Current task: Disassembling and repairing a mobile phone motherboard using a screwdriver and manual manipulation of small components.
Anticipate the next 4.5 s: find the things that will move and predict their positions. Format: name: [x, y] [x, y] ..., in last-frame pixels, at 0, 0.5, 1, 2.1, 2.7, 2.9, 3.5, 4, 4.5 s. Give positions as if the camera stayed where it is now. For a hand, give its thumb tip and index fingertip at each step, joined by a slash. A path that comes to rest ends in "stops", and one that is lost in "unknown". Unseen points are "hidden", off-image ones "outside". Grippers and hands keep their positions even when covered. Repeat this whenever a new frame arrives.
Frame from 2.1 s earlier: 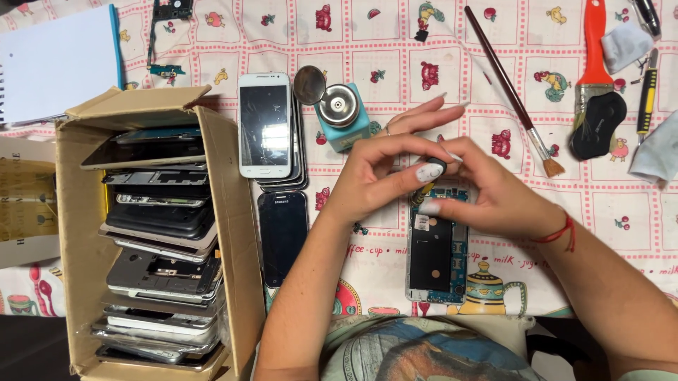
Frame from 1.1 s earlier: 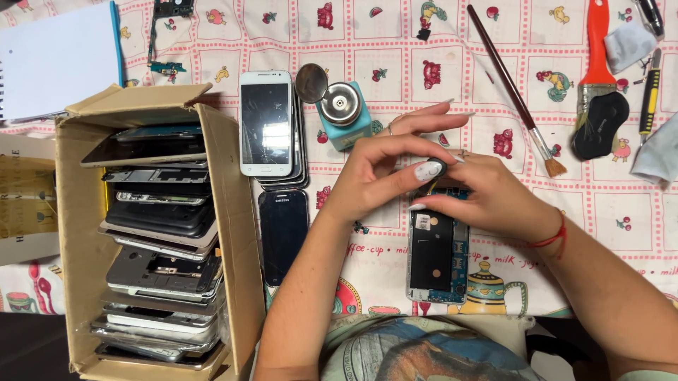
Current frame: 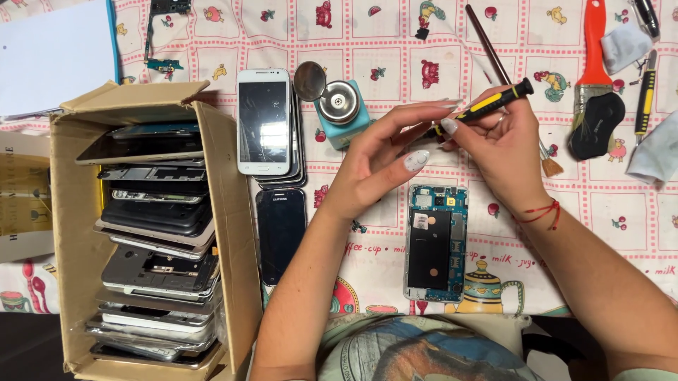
opened phone with teal circuit board: [436, 243] [436, 243] [436, 243] [438, 240] [440, 223] [446, 221] [448, 234] [447, 237] [440, 231]
black and yellow precision screwdriver: [474, 112] [480, 113] [482, 113] [490, 108] [504, 106] [532, 97] [536, 101] [521, 108] [451, 182]
left hand: [420, 160]/[442, 113] [430, 147]/[443, 117] [423, 179]/[422, 167] [423, 208]/[416, 181] [414, 195]/[397, 173] [416, 196]/[391, 168] [400, 227]/[386, 219] [418, 256]/[388, 210] [420, 262]/[391, 203]
right hand: [450, 124]/[481, 111] [450, 123]/[482, 106] [456, 120]/[483, 104] [462, 115]/[490, 100] [478, 104]/[507, 96] [505, 90]/[539, 90] [508, 97]/[539, 95] [491, 104]/[518, 102] [426, 180]/[436, 182]

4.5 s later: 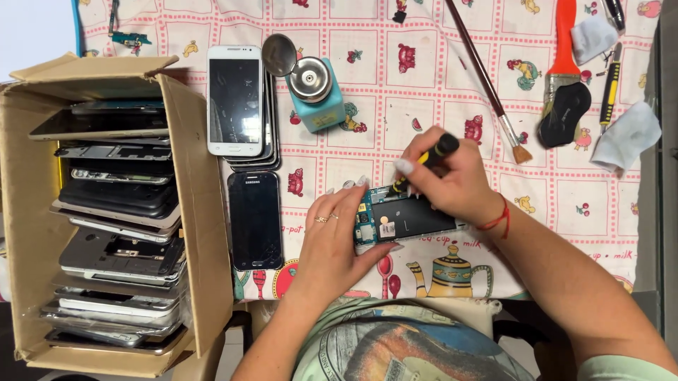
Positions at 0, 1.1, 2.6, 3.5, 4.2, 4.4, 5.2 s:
black and yellow precision screwdriver: [423, 164] [394, 204] hidden hidden [398, 190] [400, 189] [407, 192]
left hand: [392, 245]/[364, 185] [395, 256]/[372, 191] [408, 190]/[422, 190] [398, 187]/[411, 181] [403, 189]/[416, 183] [403, 186]/[415, 182] [411, 193]/[425, 187]
right hand: [399, 161]/[408, 165] [382, 216]/[396, 209] [397, 213]/[399, 198] [389, 220]/[384, 189] [410, 204]/[403, 197] [393, 225]/[392, 181] [412, 211]/[402, 204]

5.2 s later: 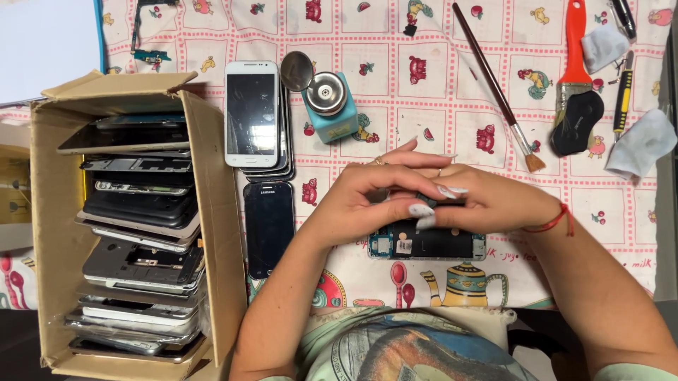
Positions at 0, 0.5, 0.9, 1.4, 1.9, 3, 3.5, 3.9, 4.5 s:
black and yellow precision screwdriver: [420, 202] [412, 205] [410, 189] [410, 190] [413, 200] stops
left hand: [425, 204]/[438, 198] [416, 196]/[433, 187] [409, 167]/[423, 155] [410, 169]/[425, 158] [419, 190]/[436, 178] [424, 202]/[440, 192] [424, 196]/[439, 186] stops
right hand: [424, 220]/[414, 214] [429, 208]/[404, 194] [406, 198]/[393, 195] [409, 212]/[394, 183] [403, 221]/[400, 190] [421, 217]/[417, 212] [418, 214]/[416, 209] [415, 212]/[433, 211] [408, 226]/[399, 190]

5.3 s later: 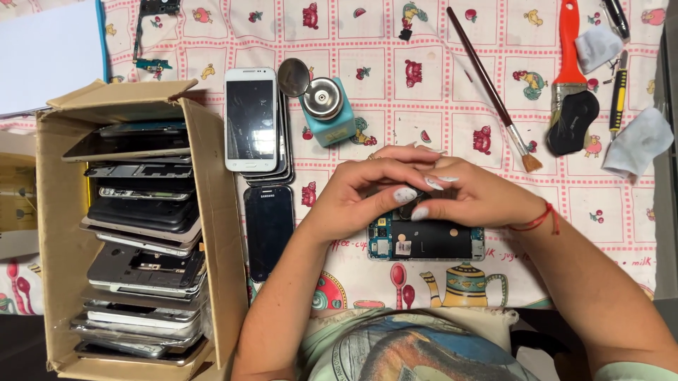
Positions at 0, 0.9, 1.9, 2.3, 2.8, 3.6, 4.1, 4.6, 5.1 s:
black and yellow precision screwdriver: [407, 204] [406, 199] [413, 209] [418, 200] [433, 155] [457, 112] [464, 110] [464, 111] [474, 109]
left hand: [412, 194]/[428, 185] [409, 185]/[427, 174] [417, 206]/[433, 198] [415, 201]/[434, 163] [408, 197]/[418, 140] [388, 162]/[401, 148] [392, 159]/[401, 144] [432, 235]/[434, 197] [429, 222]/[417, 196]
right hand: [409, 214]/[416, 209] [403, 203]/[405, 192] [412, 216]/[415, 199] [409, 219]/[401, 201] [419, 179]/[418, 160] [431, 118]/[438, 116] [440, 115]/[446, 112] [441, 114]/[446, 111] [450, 108]/[457, 108]

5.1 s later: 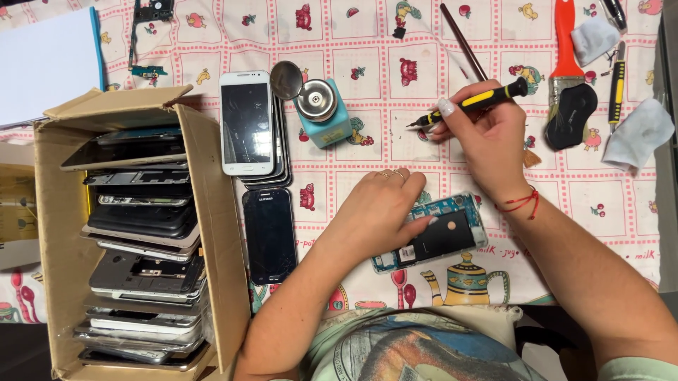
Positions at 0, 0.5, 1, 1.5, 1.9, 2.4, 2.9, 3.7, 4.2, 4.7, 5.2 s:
black and yellow precision screwdriver: [469, 105] [475, 123] [461, 135] [430, 179] [425, 184] [436, 203] [446, 201] hidden hidden hidden [442, 195]
left hand: [428, 220]/[415, 194] [406, 240]/[398, 218] [405, 240]/[396, 221] [402, 235]/[392, 215] [403, 234]/[393, 215] [429, 228]/[437, 187] [428, 219]/[430, 205] [425, 217]/[434, 208] [425, 215]/[436, 207] [419, 216]/[431, 207] [418, 214]/[427, 203]
right hand: [445, 105]/[452, 104] [471, 99]/[459, 120] [444, 120]/[443, 138] [412, 176]/[416, 182] [402, 189]/[403, 190] [421, 225]/[419, 212] [417, 217]/[433, 203] [407, 226]/[379, 171] [418, 220]/[386, 174] [416, 217]/[402, 199] [419, 215]/[410, 203]

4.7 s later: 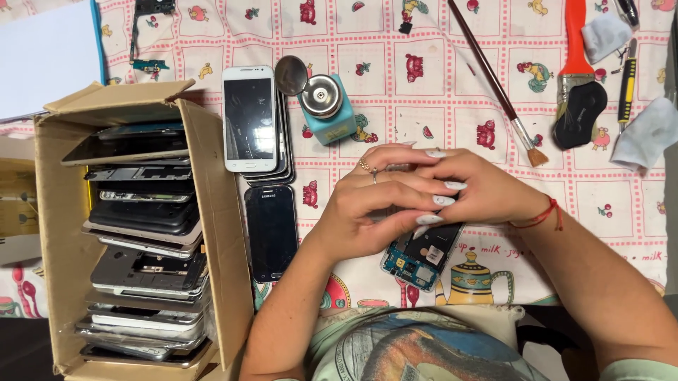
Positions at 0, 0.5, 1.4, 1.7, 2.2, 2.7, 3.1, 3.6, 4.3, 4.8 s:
left hand: [426, 215]/[438, 206] [425, 212]/[434, 202] [420, 209]/[429, 200] [421, 210]/[432, 203] [421, 213]/[433, 204] [421, 208]/[428, 201] [424, 213]/[435, 205] [423, 210]/[432, 204] [423, 216]/[432, 208] [425, 225]/[437, 220]
right hand: [421, 216]/[406, 197] [424, 213]/[415, 201] [427, 212]/[413, 196] [421, 236]/[407, 194] [417, 220]/[411, 194] [411, 217]/[408, 196] [415, 221]/[409, 197] [413, 215]/[414, 204] [439, 213]/[413, 211] [446, 220]/[429, 225]

